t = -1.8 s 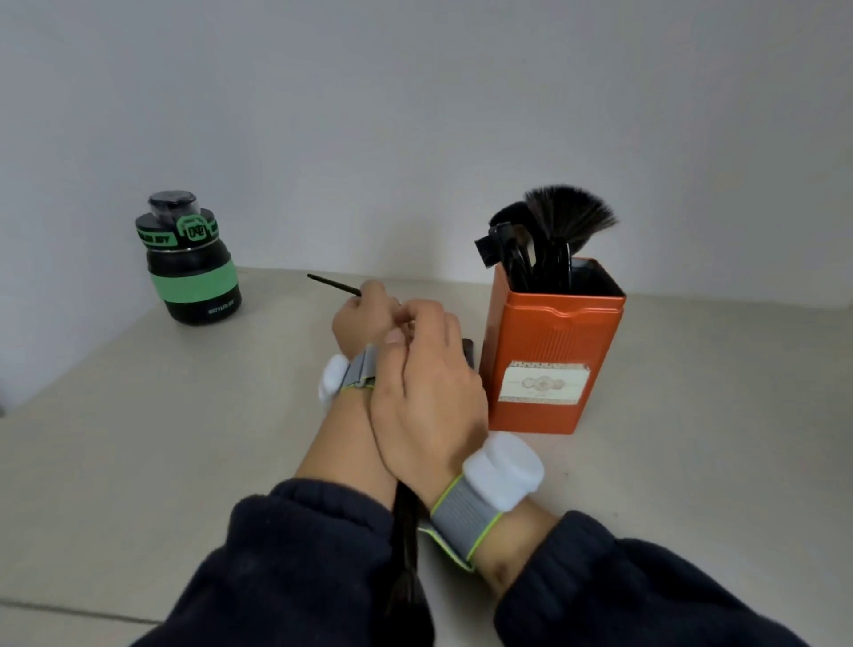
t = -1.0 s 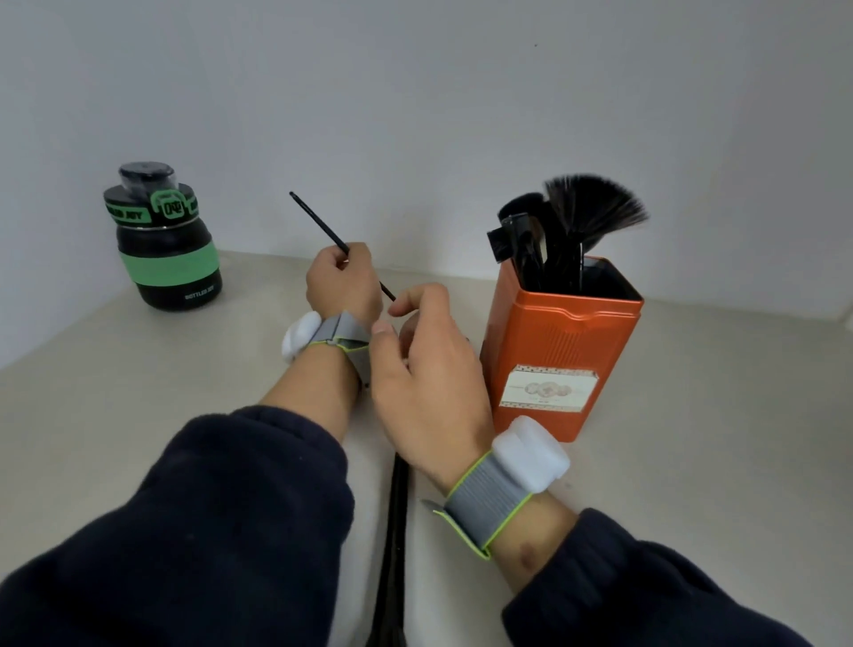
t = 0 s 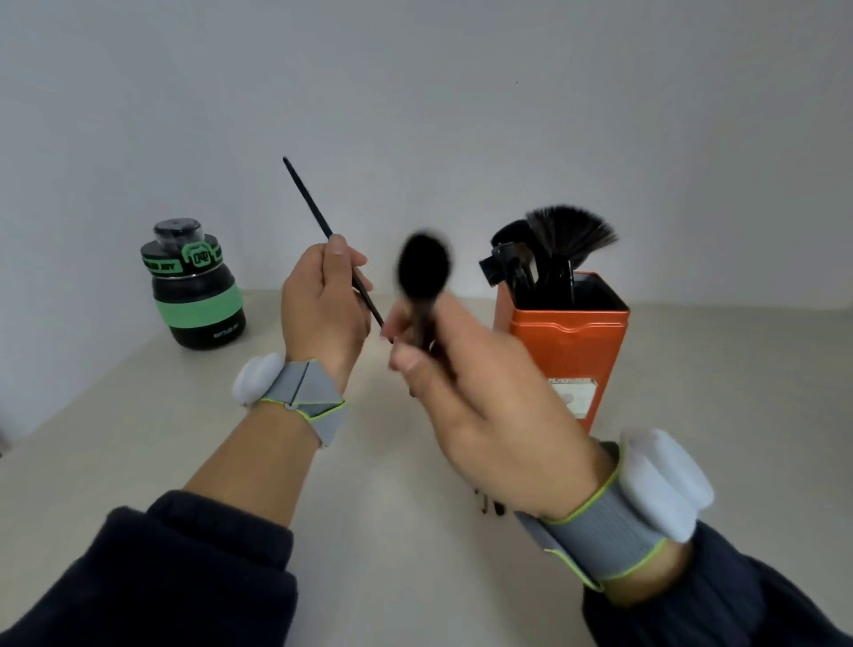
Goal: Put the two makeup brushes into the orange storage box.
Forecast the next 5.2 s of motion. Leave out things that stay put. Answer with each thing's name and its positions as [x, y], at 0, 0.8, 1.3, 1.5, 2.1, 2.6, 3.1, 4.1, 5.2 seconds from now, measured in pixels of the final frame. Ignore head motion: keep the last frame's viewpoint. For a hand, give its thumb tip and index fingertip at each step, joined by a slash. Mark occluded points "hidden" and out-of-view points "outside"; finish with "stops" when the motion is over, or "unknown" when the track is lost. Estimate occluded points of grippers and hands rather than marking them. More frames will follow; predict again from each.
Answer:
thin black detail brush: [339, 249] [479, 200] [488, 241] [499, 240] hidden hidden hidden hidden hidden
large black powder brush: [424, 317] [728, 195] [613, 235] [599, 222] [577, 276] hidden hidden hidden hidden
thin black liner brush: [461, 405] [461, 405] [461, 405] [461, 405] [461, 405] [461, 405] [401, 409] [307, 410] [436, 256]
wide black eyeshadow brush: [490, 437] [490, 437] [490, 437] [490, 437] [490, 437] [490, 437] [490, 437] [425, 425] [692, 227]
left hand: [336, 246]/[359, 268] [502, 212]/[516, 208] [451, 201]/[482, 222] [508, 229]/[513, 204] [517, 249]/[512, 251] [459, 367]/[470, 377] [411, 390]/[426, 404] [337, 376]/[327, 377] [401, 214]/[405, 220]
right hand: [398, 344]/[392, 332] [693, 191]/[644, 208] [595, 224]/[592, 208] [601, 212]/[572, 253] [551, 263]/[549, 263] [549, 276]/[529, 270] [447, 334]/[436, 317] [423, 438]/[428, 410] [710, 209]/[668, 220]

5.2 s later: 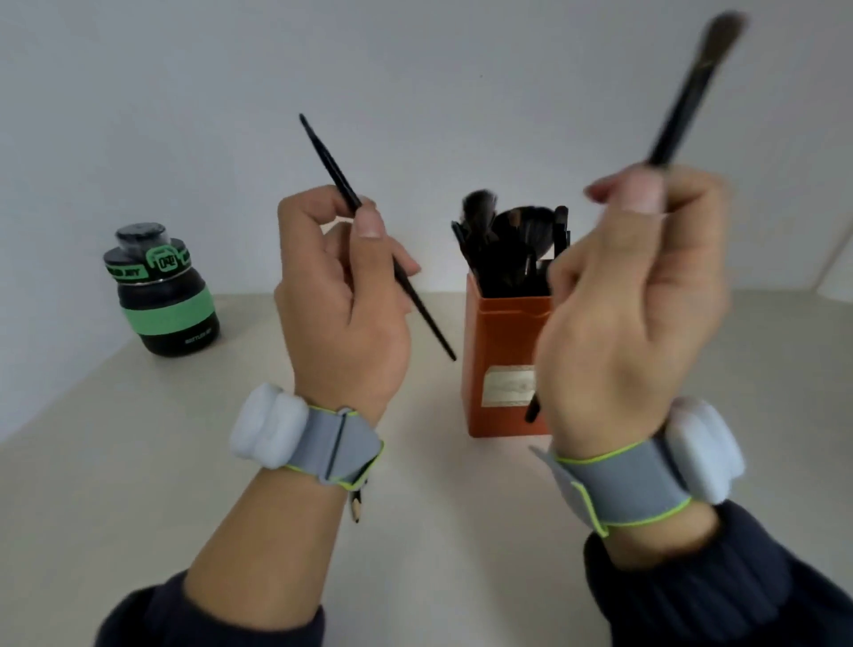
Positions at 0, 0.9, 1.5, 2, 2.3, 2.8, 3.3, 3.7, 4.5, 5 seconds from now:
thin black liner brush: [377, 240] [460, 238] [473, 232] hidden hidden hidden hidden hidden hidden hidden
wide black eyeshadow brush: [640, 207] [620, 202] [569, 233] hidden hidden hidden hidden hidden hidden hidden
black makeup pencil: [357, 504] [357, 504] [357, 504] [357, 504] [357, 504] [357, 504] [357, 504] [299, 433] [327, 291] [359, 216]
slim brown-tipped eyeshadow brush: [354, 404] [354, 404] [354, 404] [354, 404] [354, 404] [354, 404] [355, 410] [392, 408] [422, 177] [694, 134]
left hand: [357, 205]/[361, 211] [460, 245]/[426, 180] [469, 226]/[478, 199] [496, 263]/[509, 250] [402, 246]/[412, 219] [342, 369]/[329, 368] [357, 386]/[358, 379] [353, 389]/[345, 372] [342, 289]/[363, 276] [342, 192]/[332, 182]
right hand: [649, 186]/[612, 199] [643, 171]/[624, 179] [599, 186]/[560, 224] [530, 254]/[525, 269] [543, 231]/[544, 218] [344, 389]/[339, 364] [355, 425]/[352, 404] [407, 424]/[413, 401] [457, 256]/[431, 243] [648, 195]/[630, 189]

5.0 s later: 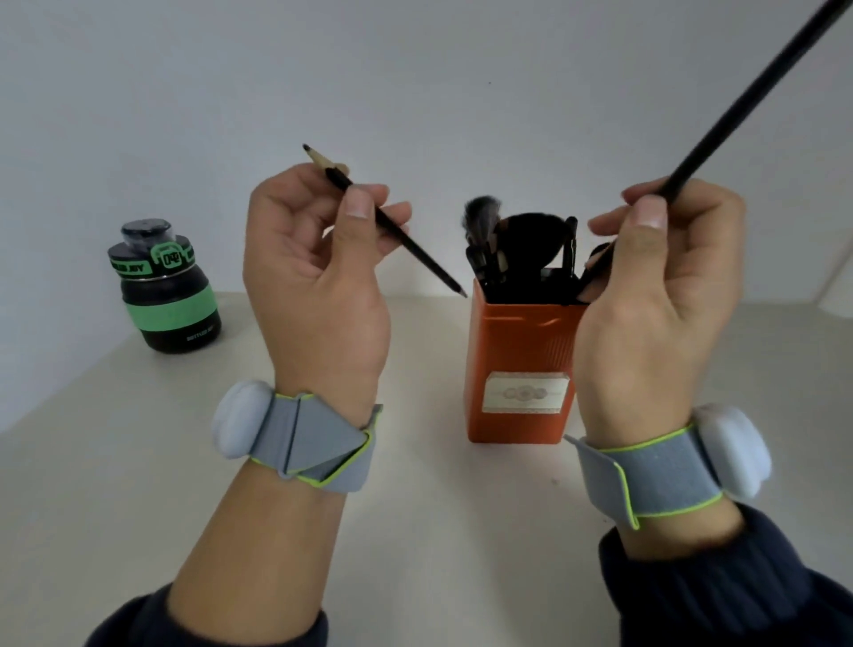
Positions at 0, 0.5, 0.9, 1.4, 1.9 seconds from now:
black makeup pencil: [384, 220] [411, 225] [383, 219] [480, 264] [498, 265]
slim brown-tipped eyeshadow brush: [706, 147] [567, 186] [575, 212] [578, 231] [583, 235]
left hand: [351, 194]/[341, 184] [370, 202]/[356, 193] [329, 198]/[311, 190] [431, 220]/[434, 217] [481, 255]/[491, 266]
right hand: [657, 206]/[639, 199] [551, 251]/[536, 245] [562, 233]/[542, 227] [579, 210]/[544, 234] [576, 215]/[564, 202]

